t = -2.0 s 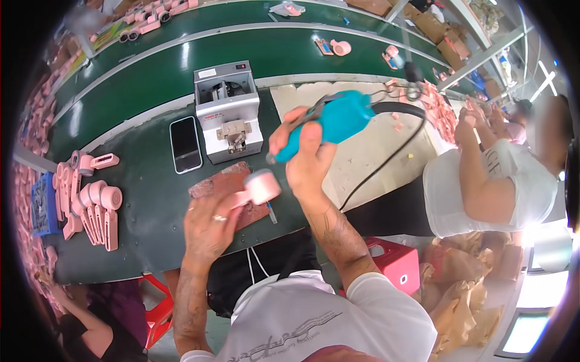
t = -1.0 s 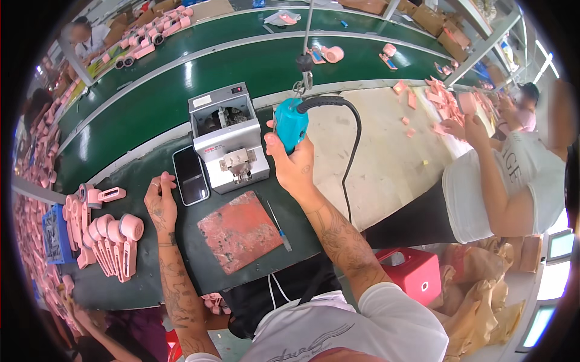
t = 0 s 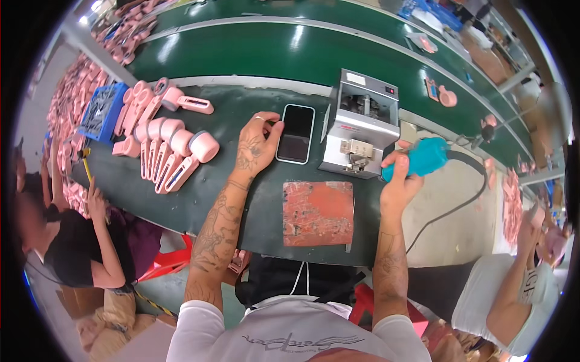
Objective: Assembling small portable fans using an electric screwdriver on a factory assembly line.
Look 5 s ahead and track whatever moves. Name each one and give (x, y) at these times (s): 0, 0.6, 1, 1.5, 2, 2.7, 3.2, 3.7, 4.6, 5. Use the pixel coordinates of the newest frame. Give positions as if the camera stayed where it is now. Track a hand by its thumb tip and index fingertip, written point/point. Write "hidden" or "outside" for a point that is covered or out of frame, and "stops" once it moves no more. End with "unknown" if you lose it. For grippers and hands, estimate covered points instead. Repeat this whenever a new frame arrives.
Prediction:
left hand: (281, 125)/(278, 120) (292, 132)/(285, 123) (293, 132)/(287, 121) (293, 132)/(287, 121) (293, 133)/(287, 123) stops
right hand: (401, 154)/(400, 145) (414, 154)/(402, 157) (415, 154)/(403, 162) (414, 153)/(401, 162) (414, 151)/(402, 159) (414, 152)/(401, 162) (416, 153)/(402, 161) (416, 152)/(402, 162) (417, 153)/(403, 162) (416, 153)/(405, 154)

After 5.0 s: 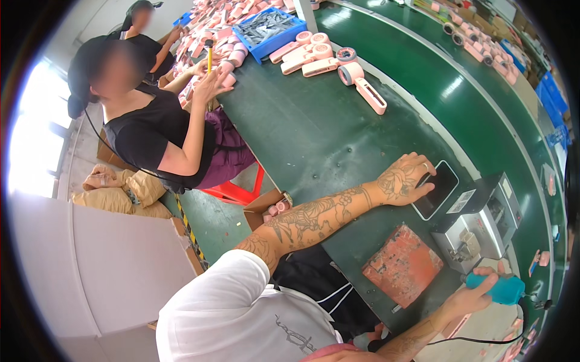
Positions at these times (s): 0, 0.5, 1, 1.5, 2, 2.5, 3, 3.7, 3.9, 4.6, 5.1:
teal electric screwdriver: (498, 288) (498, 288) (498, 289) (498, 288) (498, 288) (497, 288) (495, 290) (487, 309) (456, 359) outside (475, 341)
pink handheld fan: (458, 324) (458, 324) (458, 324) (458, 324) (458, 324) (458, 324) (458, 324) (458, 324) (458, 324) (431, 295) (425, 287)
left hand: (430, 188)/(431, 176) (429, 187)/(431, 176) (430, 185)/(424, 176) (430, 165)/(406, 176) (431, 167)/(407, 178) (431, 167)/(409, 179) (430, 179)/(411, 180) (457, 236)/(458, 224) (454, 319)/(460, 306) (409, 291)/(438, 288) (414, 287)/(421, 277)
right hand: (497, 275)/(488, 268) (497, 275)/(484, 273) (497, 276)/(484, 274) (497, 276)/(484, 273) (497, 276)/(486, 272) (496, 275)/(496, 263) (490, 273)/(494, 263) (481, 300)/(487, 286) (454, 348)/(464, 332) (428, 361)/(442, 339) (472, 347)/(478, 295)

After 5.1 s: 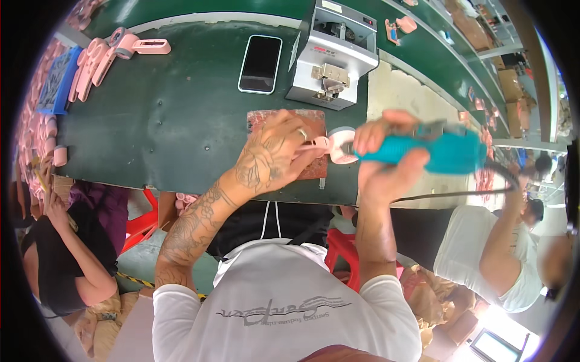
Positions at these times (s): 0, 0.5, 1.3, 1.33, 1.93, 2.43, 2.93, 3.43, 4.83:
teal electric screwdriver: (426, 151) (396, 64) (392, 97) (392, 97) (397, 64) (405, 118) (398, 117) (437, 203) (435, 193)
pink handheld fan: (325, 145) (324, 137) (326, 138) (326, 138) (325, 137) (323, 137) (322, 133) (280, 137) (95, 105)
pink handheld fan: hidden hidden hidden hidden hidden (412, 156) (412, 156) (412, 156) (355, 156)
left hand: (315, 154)/(312, 141) (322, 152)/(314, 128) (321, 150)/(311, 127) (322, 150)/(309, 127) (311, 145)/(320, 126) (311, 144)/(311, 126) (313, 138)/(315, 122) (260, 151)/(264, 138) (327, 160)/(331, 145)
right hand: (427, 159)/(383, 109) (369, 54)/(352, 53) (365, 92)/(350, 95) (365, 92)/(350, 97) (368, 50)/(354, 54) (378, 113)/(360, 102) (370, 116)/(355, 113) (439, 218)/(404, 174) (435, 207)/(398, 164)

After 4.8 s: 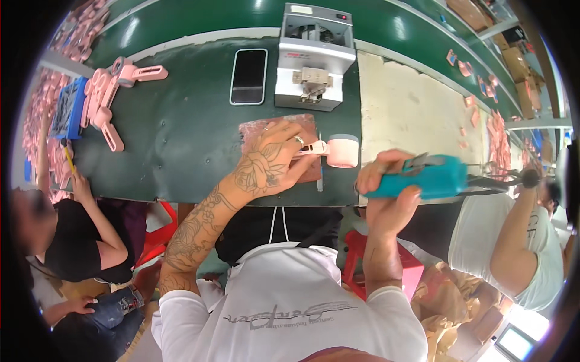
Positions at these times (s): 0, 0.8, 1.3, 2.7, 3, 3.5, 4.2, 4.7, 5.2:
teal electric screwdriver: (420, 179) (355, 53) (363, 82) (421, 199) (386, 224) (373, 222) (371, 222) (374, 231) (395, 220)
pink handheld fan: (324, 149) (300, 137) (298, 139) (299, 152) (289, 163) (290, 164) (288, 165) (291, 164) (277, 158)
left hand: (312, 158)/(315, 143) (307, 149)/(305, 123) (308, 150)/(306, 126) (295, 163)/(293, 156) (297, 173)/(293, 172) (303, 179)/(295, 176) (300, 178)/(291, 175) (303, 179)/(293, 175) (290, 169)/(288, 165)
right hand: (417, 194)/(379, 153) (328, 51)/(322, 57) (329, 81)/(322, 82) (454, 222)/(392, 156) (401, 285)/(368, 193) (363, 273)/(342, 198) (386, 273)/(348, 199) (382, 289)/(353, 216) (421, 274)/(400, 194)

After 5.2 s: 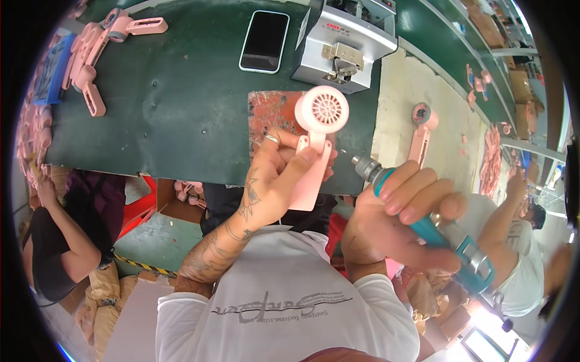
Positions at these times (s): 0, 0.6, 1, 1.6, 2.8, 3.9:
teal electric screwdriver: (433, 231) (442, 201) (438, 180) (444, 179) (419, 50) (413, 86)
pink handheld fan: (315, 142) (325, 137) (310, 109) (343, 187) (333, 124) (334, 126)
left hand: (311, 151)/(307, 146) (308, 147)/(307, 134) (305, 125)/(292, 112) (330, 187)/(324, 178) (330, 138)/(326, 109) (327, 137)/(319, 113)
right hand: (445, 282)/(447, 208) (460, 239)/(447, 172) (460, 217)/(430, 141) (471, 206)/(444, 145) (389, 32)/(371, 35) (384, 74)/(366, 81)

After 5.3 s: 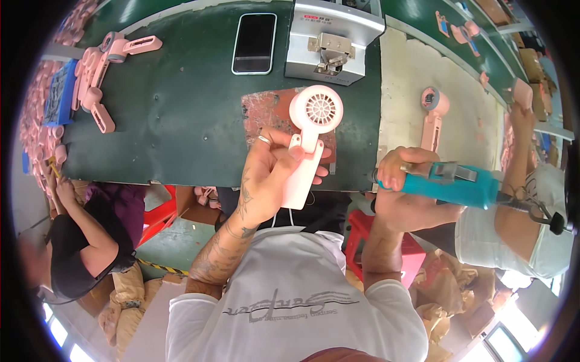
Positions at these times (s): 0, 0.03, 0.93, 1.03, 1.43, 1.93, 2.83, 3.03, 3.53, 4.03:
teal electric screwdriver: (440, 185) (443, 186) (419, 243) (421, 244) (426, 243) (416, 245) (441, 230) (439, 225) (441, 148) (410, 58)
pink handheld fan: (309, 141) (310, 144) (329, 159) (330, 160) (329, 159) (331, 161) (315, 158) (314, 160) (316, 144) (320, 153)
left hand: (297, 144)/(297, 139) (299, 148)/(297, 144) (325, 174)/(313, 169) (325, 174)/(314, 169) (325, 173)/(313, 168) (327, 174)/(315, 168) (295, 160)/(300, 162) (293, 161)/(300, 164) (309, 158)/(313, 144) (295, 157)/(324, 147)
right hand: (469, 201)/(410, 144) (472, 213)/(415, 146) (417, 298)/(397, 225) (422, 297)/(399, 227) (428, 306)/(428, 231) (429, 298)/(406, 233) (482, 282)/(476, 238) (482, 277)/(471, 232) (427, 148)/(423, 116) (317, 185)/(334, 148)

